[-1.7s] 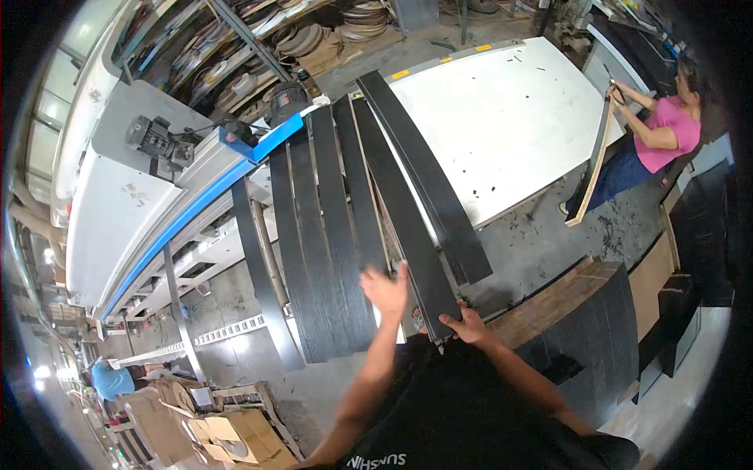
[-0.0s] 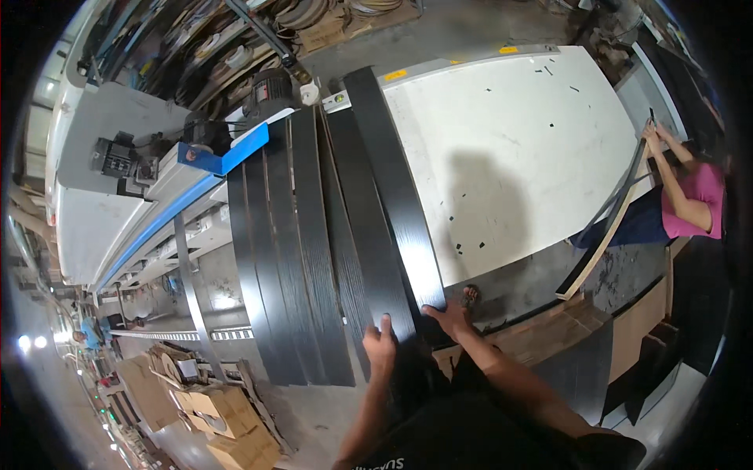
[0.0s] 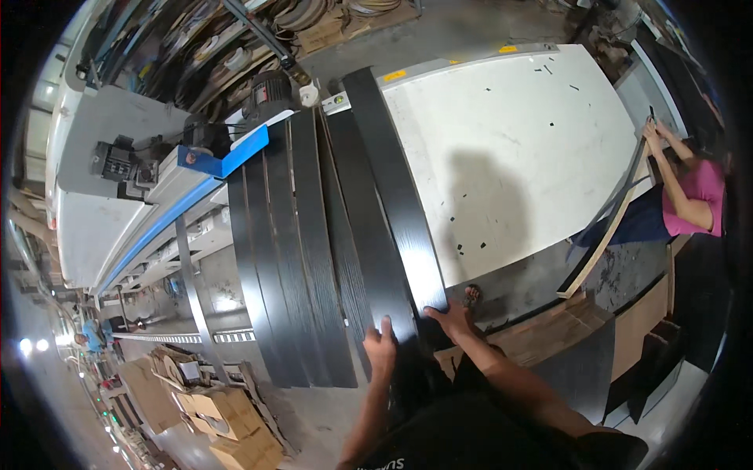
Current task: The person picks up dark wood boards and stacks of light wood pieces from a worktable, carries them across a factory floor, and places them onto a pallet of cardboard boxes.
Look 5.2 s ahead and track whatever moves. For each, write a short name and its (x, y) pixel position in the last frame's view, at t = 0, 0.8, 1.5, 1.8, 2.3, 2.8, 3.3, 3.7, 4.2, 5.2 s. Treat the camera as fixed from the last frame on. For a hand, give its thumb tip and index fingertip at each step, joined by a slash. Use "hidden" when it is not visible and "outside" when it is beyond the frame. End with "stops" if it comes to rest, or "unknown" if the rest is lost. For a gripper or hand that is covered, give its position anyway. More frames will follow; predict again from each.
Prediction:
stack of dark boards with light wood edges: (398, 188) (421, 195) (438, 190) (439, 192) (435, 191) (416, 198) (415, 197) (410, 194) (438, 187) (598, 182)
pair of dark wood boards: (328, 241) (328, 241) (339, 242) (344, 240) (348, 231) (347, 228) (384, 204) hidden hidden hidden
left hand: (385, 318)/(389, 334) (407, 267)/(394, 280) (367, 270)/(324, 263) (380, 268)/(345, 256) (371, 255)/(330, 255) (375, 261)/(333, 258) (396, 213)/(384, 207) (428, 195)/(386, 198) (456, 182)/(411, 148) (615, 184)/(605, 142)
right hand: (428, 314)/(437, 306) (455, 288)/(448, 287) (467, 280)/(452, 285) (468, 280)/(451, 286) (465, 280)/(441, 287) (452, 282)/(430, 288) (451, 279)/(433, 285) (451, 286)/(432, 290) (445, 311)/(427, 318) (540, 280)/(513, 277)

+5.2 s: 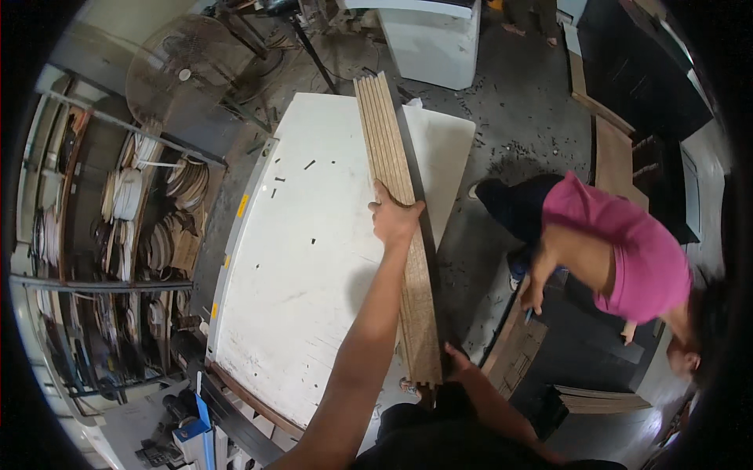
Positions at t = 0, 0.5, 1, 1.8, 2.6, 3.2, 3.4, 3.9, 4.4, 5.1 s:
stack of dark boards with light wood edges: (404, 229) (417, 212) (443, 193) (451, 190) (451, 190) (451, 190) (451, 190) (445, 195) (442, 191) (441, 198)
bunch of three dark wood boards: (241, 435) (241, 435) (241, 435) (254, 463) (260, 450) (263, 413) (291, 375) (378, 238) (425, 189) hidden
left hand: (422, 209)/(374, 184) (431, 184)/(384, 165) (302, 408)/(286, 410) (287, 460)/(298, 461) (319, 451)/(310, 449) (330, 435)/(324, 431) (339, 406)/(332, 405) (386, 276)/(364, 283) (420, 241)/(411, 233) (409, 339)/(406, 329)
right hand: (443, 343)/(426, 351) (461, 313)/(434, 320) (481, 318)/(482, 292) (284, 438)/(293, 435) (306, 431)/(314, 423) (319, 411)/(324, 397) (373, 399)/(373, 381) (458, 302)/(481, 272) (445, 306)/(470, 273) (469, 292)/(455, 297)

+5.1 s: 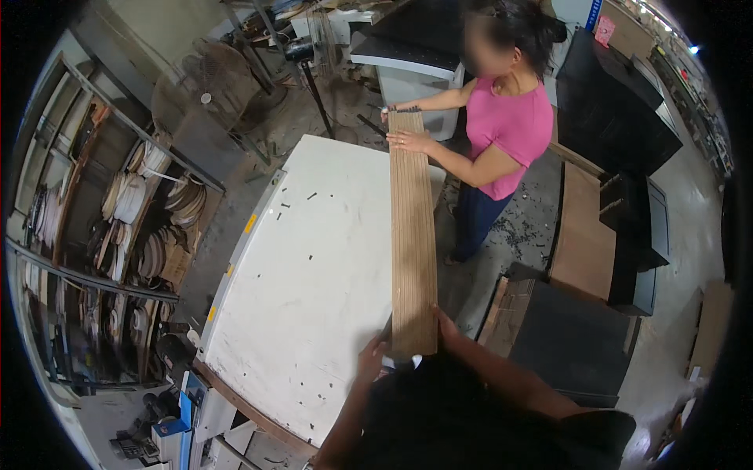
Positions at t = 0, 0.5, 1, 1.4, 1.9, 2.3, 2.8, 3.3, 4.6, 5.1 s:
long dark wood board: hidden hidden hidden hidden hidden hidden hidden hidden (386, 226) (373, 235)
left hand: (385, 343)/(382, 337) (359, 371)/(354, 361) (382, 339)/(391, 339) (408, 339)/(376, 331) (440, 342)/(396, 316) (436, 344)/(395, 317) (432, 346)/(394, 317) (432, 346)/(393, 318) (435, 344)/(395, 317) (397, 315)/(382, 316)
right hand: (434, 304)/(424, 312) (442, 304)/(429, 307) (428, 318)/(426, 315) (422, 316)/(433, 299) (417, 311)/(424, 289) (417, 312)/(426, 292) (416, 312)/(422, 294) (415, 314)/(423, 293) (417, 313)/(425, 289) (417, 312)/(419, 295)

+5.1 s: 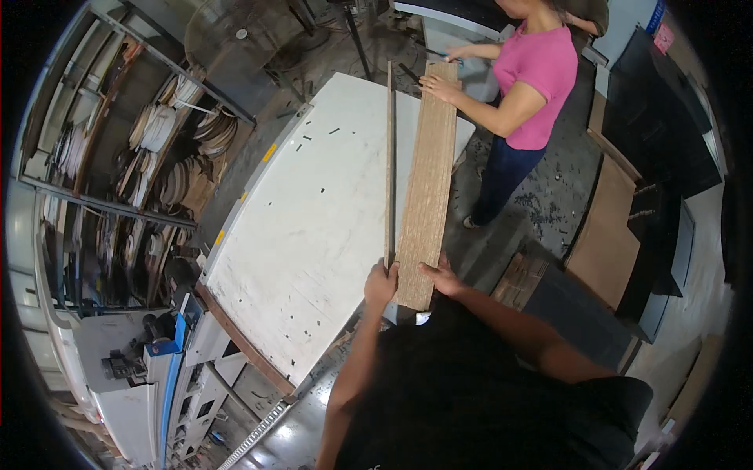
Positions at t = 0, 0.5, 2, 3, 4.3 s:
long dark wood board: (391, 176) (373, 203) (337, 280) hidden (294, 399)
left hand: (399, 263)/(385, 262) (347, 298)/(348, 300) (312, 385)/(304, 394) (361, 327)/(346, 319) (331, 421)/(316, 412)
right hand: (421, 265)/(428, 249) (428, 268)/(439, 256) (370, 174)/(400, 155) (222, 302)/(223, 307) (297, 253)/(315, 219)

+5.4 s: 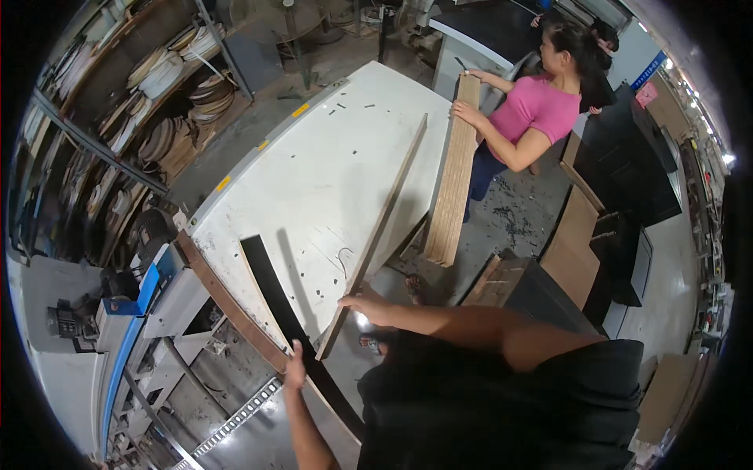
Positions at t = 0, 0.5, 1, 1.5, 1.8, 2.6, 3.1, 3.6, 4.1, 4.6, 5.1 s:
long dark wood board: (294, 338) (331, 315) (359, 286) (346, 301) (359, 332) (345, 415) outside outside outside outside outside
long dark wood board: (376, 235) (360, 273) (370, 260) (360, 263) (356, 272) (315, 383) (277, 433) outside outside outside outside
left hand: (299, 340)/(299, 348) (325, 283)/(337, 296) (365, 278)/(368, 294) (363, 318)/(356, 313) (376, 364)/(359, 348) (390, 443)/(373, 430) outside outside outside outside outside
right hand: (341, 305)/(344, 287) (337, 394)/(327, 363) (340, 394)/(344, 359) (382, 233)/(383, 223) (349, 159)/(339, 170) (226, 284)/(236, 286) (136, 271)/(132, 265) (233, 469)/(224, 459) outside outside outside

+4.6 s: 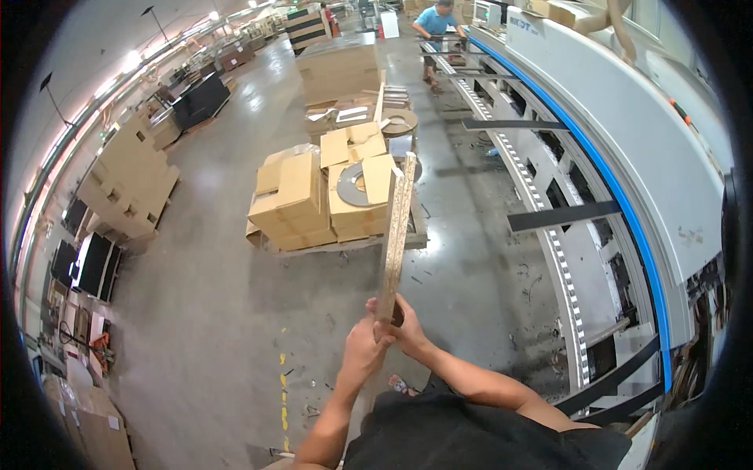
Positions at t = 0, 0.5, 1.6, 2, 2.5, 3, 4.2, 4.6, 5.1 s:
long dark wood board: (386, 282) (371, 193) (348, 153) (354, 166) (361, 166) hidden hidden hidden hidden
long dark wood board: (395, 268) (376, 193) hidden hidden hidden hidden hidden hidden hidden
group of dark wood boards: hidden hidden hidden hidden hidden (598, 421) (598, 421) (604, 420) (608, 442)
left hand: (400, 336)/(384, 319) (354, 332)/(333, 303) (355, 176)/(339, 181) (362, 189)/(347, 192) (373, 194)/(360, 195) (422, 236)/(420, 225) (600, 396)/(597, 389) (606, 399)/(605, 381) (611, 425)/(608, 412)
right hand: (376, 323)/(378, 298) (371, 181)/(364, 183) (501, 291)/(496, 296) (452, 327)/(450, 336) (406, 360)/(401, 364) (401, 279)/(394, 284) outside (553, 469)/outside outside

